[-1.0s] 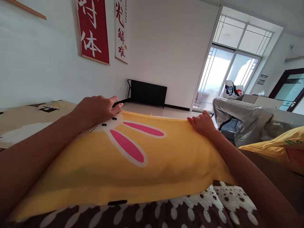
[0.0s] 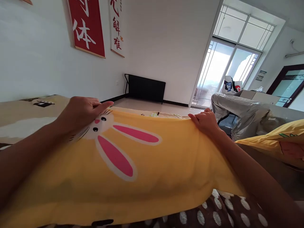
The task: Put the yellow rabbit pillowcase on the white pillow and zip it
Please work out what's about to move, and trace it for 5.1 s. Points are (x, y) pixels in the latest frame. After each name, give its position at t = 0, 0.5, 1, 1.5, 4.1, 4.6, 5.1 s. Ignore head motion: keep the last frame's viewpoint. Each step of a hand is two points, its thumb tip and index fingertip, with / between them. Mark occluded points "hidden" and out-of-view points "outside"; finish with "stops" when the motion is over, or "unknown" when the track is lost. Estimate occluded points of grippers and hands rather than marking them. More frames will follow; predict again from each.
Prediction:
yellow rabbit pillowcase: (140, 166) (144, 167) (143, 159) (144, 149) (143, 141) (145, 140) (145, 138)
white pillow: (145, 137) (149, 139) (150, 139) (146, 143) (133, 155) stops
right hand: (189, 114)/(196, 125) (175, 143)/(179, 150) (185, 138)/(194, 146) (186, 140)/(187, 145) (193, 135)/(186, 128) stops

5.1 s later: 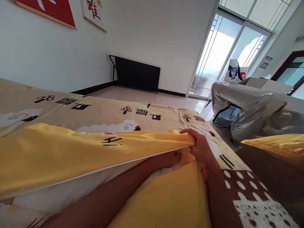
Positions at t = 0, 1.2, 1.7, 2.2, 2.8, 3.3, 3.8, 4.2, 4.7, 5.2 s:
right hand: (190, 147)/(180, 135) (190, 145)/(182, 136) (191, 144)/(184, 136) (190, 144)/(184, 136) (190, 144)/(183, 136) (186, 145)/(183, 138) (189, 145)/(183, 139) (190, 146)/(183, 140) (189, 146)/(183, 140) (188, 143)/(183, 138)

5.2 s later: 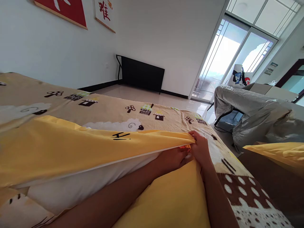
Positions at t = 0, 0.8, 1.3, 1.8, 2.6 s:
left hand: (189, 157)/(190, 155) (189, 157)/(190, 151) (186, 155)/(187, 147) (190, 157)/(189, 150) (186, 154)/(189, 146)

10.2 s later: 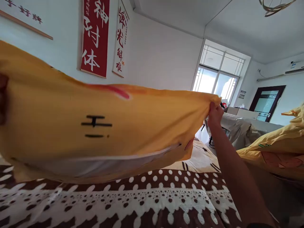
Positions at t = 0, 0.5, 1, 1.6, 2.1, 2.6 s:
yellow rabbit pillowcase: (102, 127) (100, 139) (124, 147) (136, 154) (135, 146) (140, 144)
white pillow: (95, 166) (93, 187) (132, 180) (137, 183) (140, 168) (146, 166)
right hand: (204, 104)/(203, 110) (192, 108)/(194, 115) (188, 103)/(190, 109) (182, 138)/(179, 133) (175, 162)/(174, 163) (177, 159)/(174, 156)

